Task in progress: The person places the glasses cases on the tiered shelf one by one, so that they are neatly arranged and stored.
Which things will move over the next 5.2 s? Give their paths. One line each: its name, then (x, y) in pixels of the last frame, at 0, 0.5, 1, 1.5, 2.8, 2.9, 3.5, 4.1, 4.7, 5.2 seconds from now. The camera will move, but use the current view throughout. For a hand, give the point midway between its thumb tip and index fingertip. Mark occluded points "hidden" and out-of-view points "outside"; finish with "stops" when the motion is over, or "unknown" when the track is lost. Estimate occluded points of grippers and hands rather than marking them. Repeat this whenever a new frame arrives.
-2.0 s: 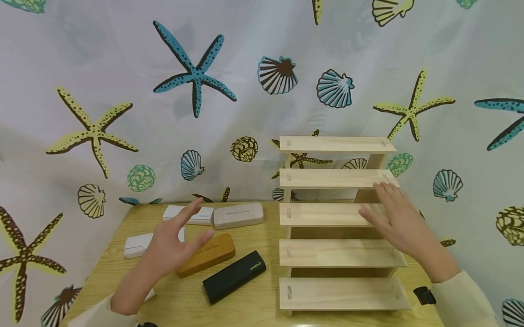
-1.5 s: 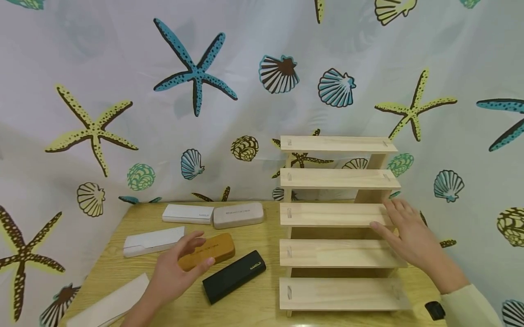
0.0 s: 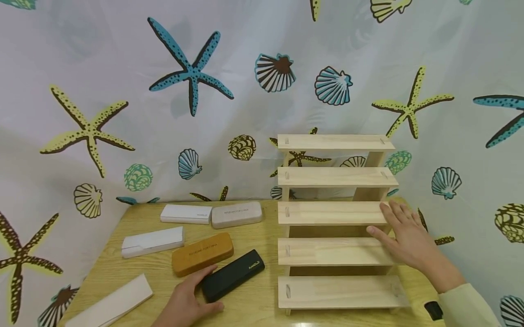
black glasses case: (232, 275) (232, 275) (231, 275) (224, 259) (280, 163) (291, 158) (320, 149) (343, 144) (362, 140) (367, 139)
left hand: (214, 271) (212, 272) (209, 270) (200, 256) (247, 167) (256, 163) (284, 150) (307, 145) (324, 141) (328, 140)

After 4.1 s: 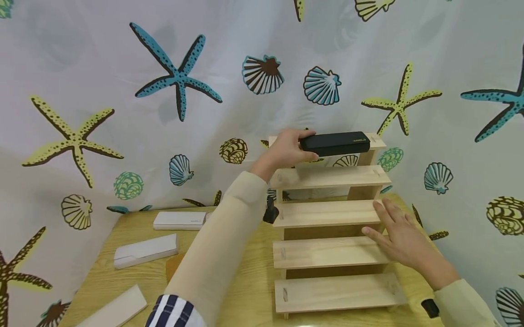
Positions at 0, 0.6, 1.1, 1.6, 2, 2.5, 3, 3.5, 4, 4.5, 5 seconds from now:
black glasses case: (334, 144) (354, 139) stops
orange-brown glasses case: (173, 267) (173, 267) (173, 267) (173, 267) (173, 267) (173, 267) (173, 267) (173, 267) (173, 267) (173, 267) (195, 257)
left hand: (298, 146) (316, 142) (319, 140) (315, 136) (311, 136) (267, 134) (216, 177) (193, 213) (184, 235) (183, 245) (183, 251)

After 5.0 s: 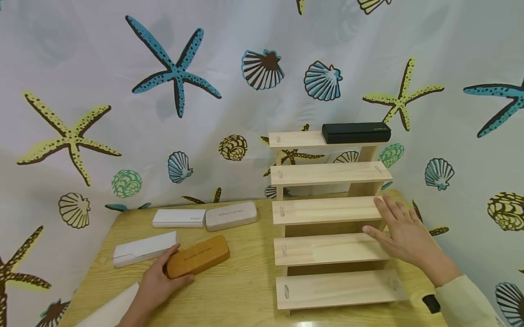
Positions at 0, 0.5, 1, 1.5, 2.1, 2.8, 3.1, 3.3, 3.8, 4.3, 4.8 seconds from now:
orange-brown glasses case: (197, 257) (198, 257) (195, 256) (195, 227) (209, 186) (236, 148) (249, 142) (256, 140) (266, 139) (279, 136) (289, 135)
left hand: (183, 249) (182, 250) (180, 249) (178, 225) (188, 188) (214, 153) (226, 147) (232, 145) (243, 142) (253, 137) (260, 135)

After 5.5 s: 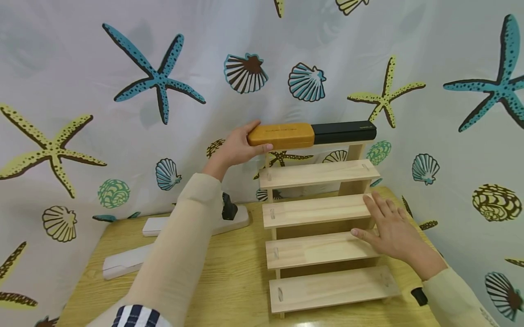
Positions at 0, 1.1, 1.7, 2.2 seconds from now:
left hand: (252, 137) (247, 133) (187, 149) (140, 204)

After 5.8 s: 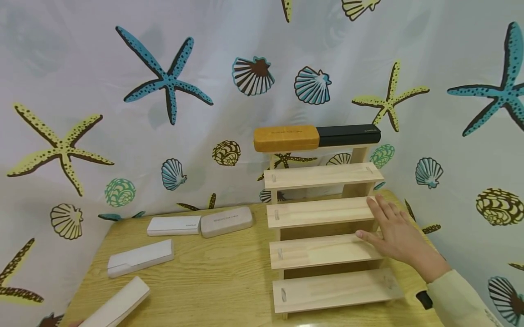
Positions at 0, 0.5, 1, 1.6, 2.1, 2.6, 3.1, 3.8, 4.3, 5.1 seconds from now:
white glasses case: hidden hidden (152, 251) (179, 224) (206, 207) (234, 195) (260, 190) (295, 181) (322, 178) (347, 171)

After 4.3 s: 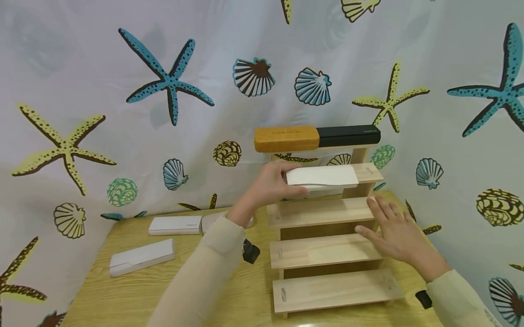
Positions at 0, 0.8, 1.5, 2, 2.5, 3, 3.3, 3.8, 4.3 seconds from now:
white glasses case: (322, 178) (347, 172) (355, 170) stops
left hand: (289, 178) (311, 171) (321, 172) (317, 168) (318, 168) (311, 166) (295, 167) (250, 179) (200, 205)

